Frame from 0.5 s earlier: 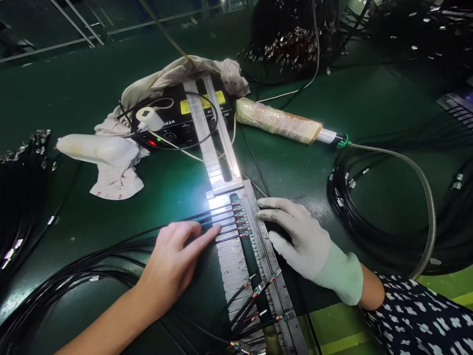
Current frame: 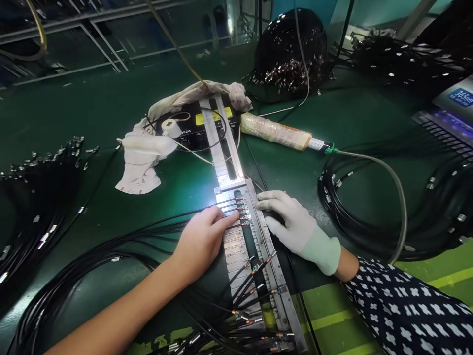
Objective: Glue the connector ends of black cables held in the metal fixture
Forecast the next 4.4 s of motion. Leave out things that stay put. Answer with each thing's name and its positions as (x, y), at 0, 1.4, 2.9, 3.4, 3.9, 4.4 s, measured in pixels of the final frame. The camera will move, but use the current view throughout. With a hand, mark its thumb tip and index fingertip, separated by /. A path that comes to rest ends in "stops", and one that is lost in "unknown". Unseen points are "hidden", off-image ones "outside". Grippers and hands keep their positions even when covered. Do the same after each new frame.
black cable with metal connector: hidden hidden (199, 309) (219, 257) (219, 245) (218, 243)
left hand: (225, 226)/(239, 216) (218, 245)/(227, 238) (201, 304)/(206, 314) (224, 260)/(234, 258) (212, 253)/(231, 240) (209, 259)/(230, 241)
right hand: (270, 219)/(257, 211) (275, 232)/(264, 229) (275, 229)/(262, 228) (271, 226)/(261, 226) (272, 224)/(261, 224) (278, 228)/(257, 231)

